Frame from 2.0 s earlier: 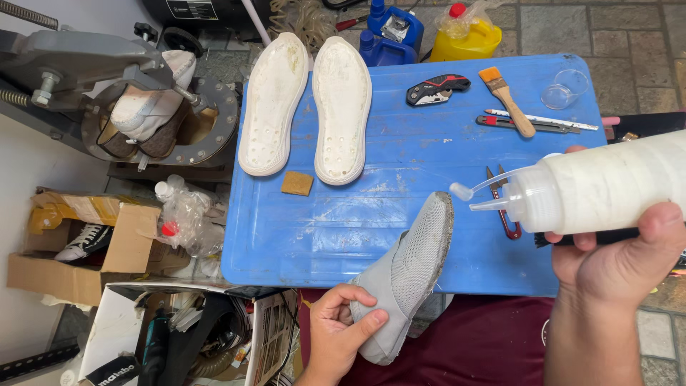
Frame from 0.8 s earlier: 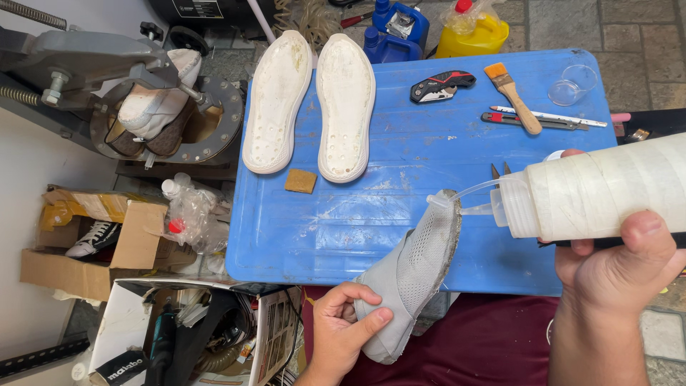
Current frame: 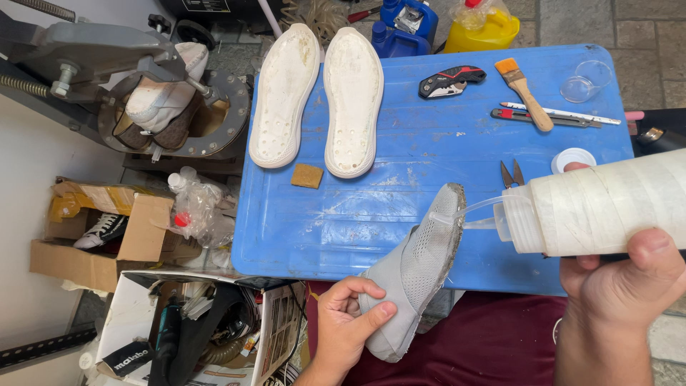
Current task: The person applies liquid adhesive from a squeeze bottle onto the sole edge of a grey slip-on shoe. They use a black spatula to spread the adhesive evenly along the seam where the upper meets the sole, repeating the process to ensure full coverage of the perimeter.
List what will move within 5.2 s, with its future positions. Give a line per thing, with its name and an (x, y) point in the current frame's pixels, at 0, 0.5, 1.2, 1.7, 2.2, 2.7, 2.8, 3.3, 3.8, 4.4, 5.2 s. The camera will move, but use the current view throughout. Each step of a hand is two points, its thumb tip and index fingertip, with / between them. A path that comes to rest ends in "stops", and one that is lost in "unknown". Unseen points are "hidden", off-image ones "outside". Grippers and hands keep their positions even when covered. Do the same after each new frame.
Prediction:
grey slip-on shoe: (416, 270) (415, 272) (413, 269) (413, 270) (414, 270) (413, 267) (414, 267) (418, 264) (418, 262) (412, 264) (393, 279)
translucent adhesive squeeze bottle: (602, 207) (599, 214) (591, 220) (587, 225) (584, 229) (577, 233) (574, 234) (564, 238) (558, 247) (489, 201) (501, 121)
black long-handled spatula brush: (611, 257) (604, 265) (598, 271) (652, 274) (647, 279) (641, 282) (637, 282) (619, 288) (617, 296) (495, 252) (493, 200)
left hand: (390, 307)/(381, 293) (390, 307)/(381, 293) (390, 303)/(380, 288) (389, 302)/(379, 287) (388, 296)/(381, 281) (386, 286)/(380, 272) (385, 284)/(379, 272) (385, 277)/(381, 264) (381, 268)/(380, 258) (377, 273)/(375, 262) (372, 306)/(364, 290)
right hand: (642, 236)/(604, 191) (626, 242)/(598, 196) (614, 251)/(583, 205) (606, 253)/(597, 203) (599, 262)/(595, 208) (586, 265)/(588, 213) (584, 264)/(585, 215) (568, 271)/(577, 221) (557, 281)/(559, 228) (550, 190)/(492, 181) (544, 147)/(476, 153)

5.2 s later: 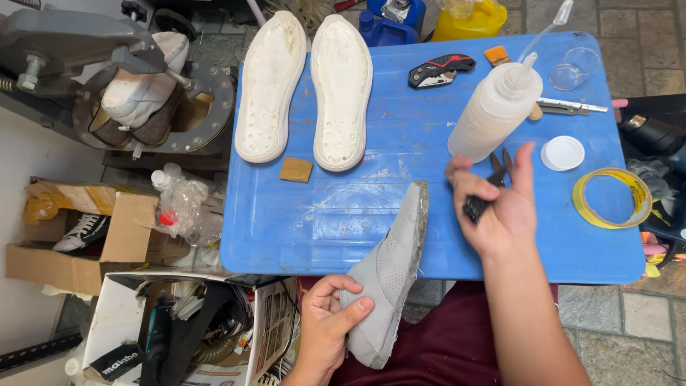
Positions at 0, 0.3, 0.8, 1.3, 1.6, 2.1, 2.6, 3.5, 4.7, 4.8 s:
grey slip-on shoe: (388, 276) (409, 281) (420, 281) (422, 280) (423, 280) (423, 280) (422, 279) (421, 278) (421, 272) (421, 272)
black long-handled spatula brush: (487, 193) (600, 185) (585, 209) (583, 216) (582, 210) (584, 214) (579, 224) (575, 231) (569, 240) (570, 240)
left hand: (368, 303)/(358, 288) (384, 318)/(374, 301) (394, 321)/(384, 306) (397, 319)/(388, 302) (396, 318)/(387, 299) (397, 317)/(390, 300) (397, 317)/(389, 297) (397, 313)/(388, 294) (398, 304)/(391, 286) (397, 304)/(390, 286)
right hand: (537, 139)/(469, 146) (580, 193)/(585, 182) (548, 208)/(553, 201) (544, 212)/(549, 208) (558, 210)/(558, 204) (555, 211)/(559, 209) (547, 222)/(551, 219) (541, 236)/(545, 230) (532, 245)/(540, 236) (532, 246)/(540, 237)

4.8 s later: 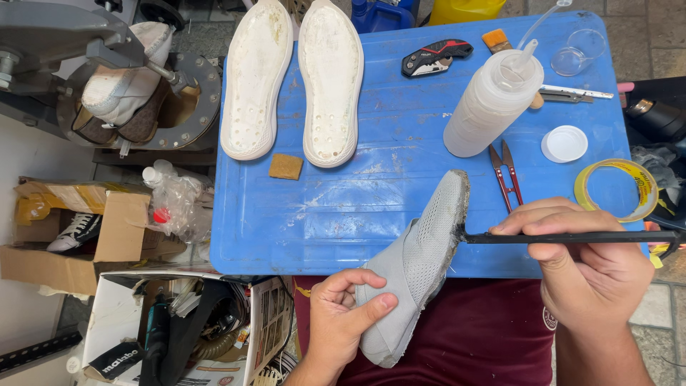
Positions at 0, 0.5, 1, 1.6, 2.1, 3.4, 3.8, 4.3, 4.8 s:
grey slip-on shoe: (415, 268) (415, 265) (414, 262) (412, 258) (410, 254) (415, 244) (416, 235) (418, 230) (418, 225)
black long-handled spatula brush: (568, 237) (564, 240) (558, 242) (548, 246) (535, 258) (529, 258) stops
left hand: (390, 302)/(383, 283) (391, 297)/(383, 278) (390, 291)/(382, 272) (389, 284)/(381, 265) (385, 274)/(379, 256) (383, 258)/(379, 241) (384, 249)/(381, 233) (385, 242)/(382, 228) (385, 239)/(382, 223)
right hand: (528, 244)/(537, 234) (527, 247)/(533, 236) (522, 250)/(529, 238) (510, 253)/(515, 244) (497, 266)/(504, 249) (498, 264)/(503, 251) (496, 263)/(502, 252) (497, 264)/(501, 247) (496, 264)/(504, 252)

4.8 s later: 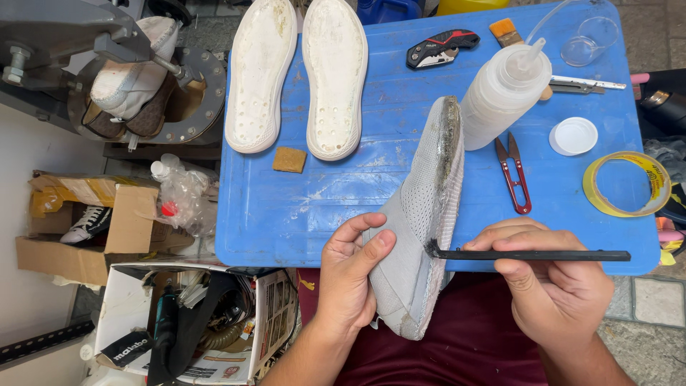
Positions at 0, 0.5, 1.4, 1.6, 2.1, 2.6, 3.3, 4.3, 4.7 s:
grey slip-on shoe: (419, 221) (418, 215) (414, 208) (413, 205) (411, 194) (413, 190) (411, 180) (405, 177) (406, 171)
black long-handled spatula brush: (530, 255) (529, 270) (521, 283) (520, 284) (520, 286) (519, 290) (518, 297) (522, 280) (523, 292)
left hand: (386, 234)/(383, 219) (386, 231)/(384, 212) (382, 225)/(379, 203) (381, 222)/(379, 200) (382, 212)/(379, 190) (384, 205)/(380, 184) (386, 199)/(380, 175) (389, 197)/(379, 169) (390, 193)/(378, 165)
right hand: (498, 260)/(506, 249) (490, 269)/(500, 248) (480, 282)/(488, 260) (478, 283)/(489, 261) (478, 284)/(486, 259) (477, 287)/(487, 263) (475, 292)/(485, 269) (480, 271)/(493, 252) (478, 282)/(492, 263)

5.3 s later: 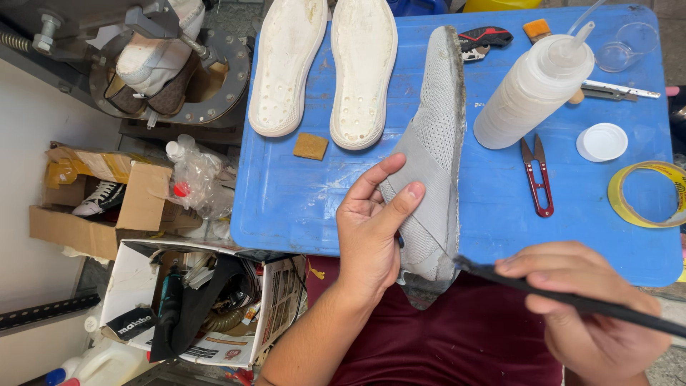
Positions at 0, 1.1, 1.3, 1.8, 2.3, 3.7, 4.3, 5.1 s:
grey slip-on shoe: (431, 163) (438, 178) (438, 177) (434, 177) (433, 174) (404, 126) (421, 137) (454, 142)
translucent adhesive squeeze bottle: (533, 91) (533, 91) (533, 91) (533, 91) (533, 91) (533, 91) (616, 146) (652, 229)
black long-handled spatula brush: (568, 299) (559, 276) (557, 282) (544, 311) (537, 334) (524, 198) (532, 210) hidden
left hand: (418, 191)/(403, 158) (419, 207)/(409, 174) (416, 206)/(406, 173) (416, 203)/(404, 170) (413, 198)/(404, 166) (390, 257)/(350, 138) (410, 239)/(382, 160) (443, 249)/(424, 170)
right hand: (523, 291)/(539, 271) (513, 252)/(525, 239) (507, 261)/(519, 245) (498, 287)/(502, 270) (493, 321)/(494, 291) (590, 152)/(515, 150) (685, 161)/(601, 139) outside/(649, 212)

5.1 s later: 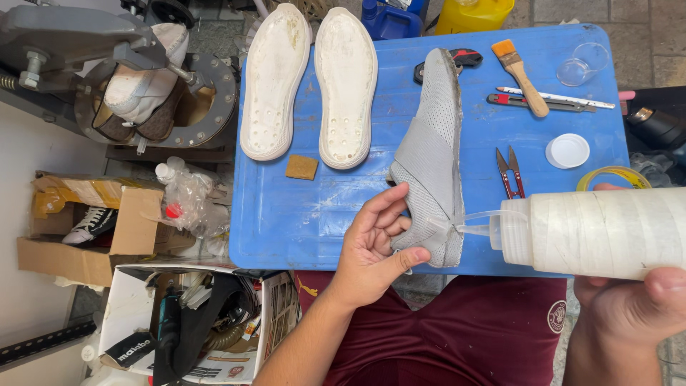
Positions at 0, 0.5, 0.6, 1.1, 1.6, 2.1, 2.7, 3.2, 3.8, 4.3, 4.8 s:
grey slip-on shoe: (431, 161) (432, 161) (429, 159) (433, 162) (432, 160) (434, 158) (420, 159) (415, 163) (423, 165) (434, 162) (440, 158)
translucent adhesive squeeze bottle: (602, 232) (604, 240) (603, 241) (601, 240) (598, 255) (605, 263) (550, 188) (497, 103) (504, 103) stops
black long-handled spatula brush: hidden hidden hidden hidden hidden hidden (524, 242) (471, 161) (566, 204) (572, 260) (569, 266)
left hand: (427, 258)/(405, 187) (428, 254)/(407, 185) (426, 251)/(402, 180) (429, 253)/(409, 184) (429, 248)/(410, 180) (431, 242)/(410, 175) (415, 243)/(392, 180) (409, 252)/(391, 196) (417, 249)/(402, 193) (428, 245)/(416, 191) (440, 241)/(428, 185)
right hand: (658, 276)/(606, 212) (660, 284)/(610, 219) (663, 285)/(609, 219) (657, 285)/(603, 223) (654, 299)/(615, 230) (661, 306)/(650, 232) (616, 188)/(562, 175) (519, 108)/(475, 100) (645, 172)/(569, 175) (522, 244)/(539, 223) (516, 252)/(527, 230)

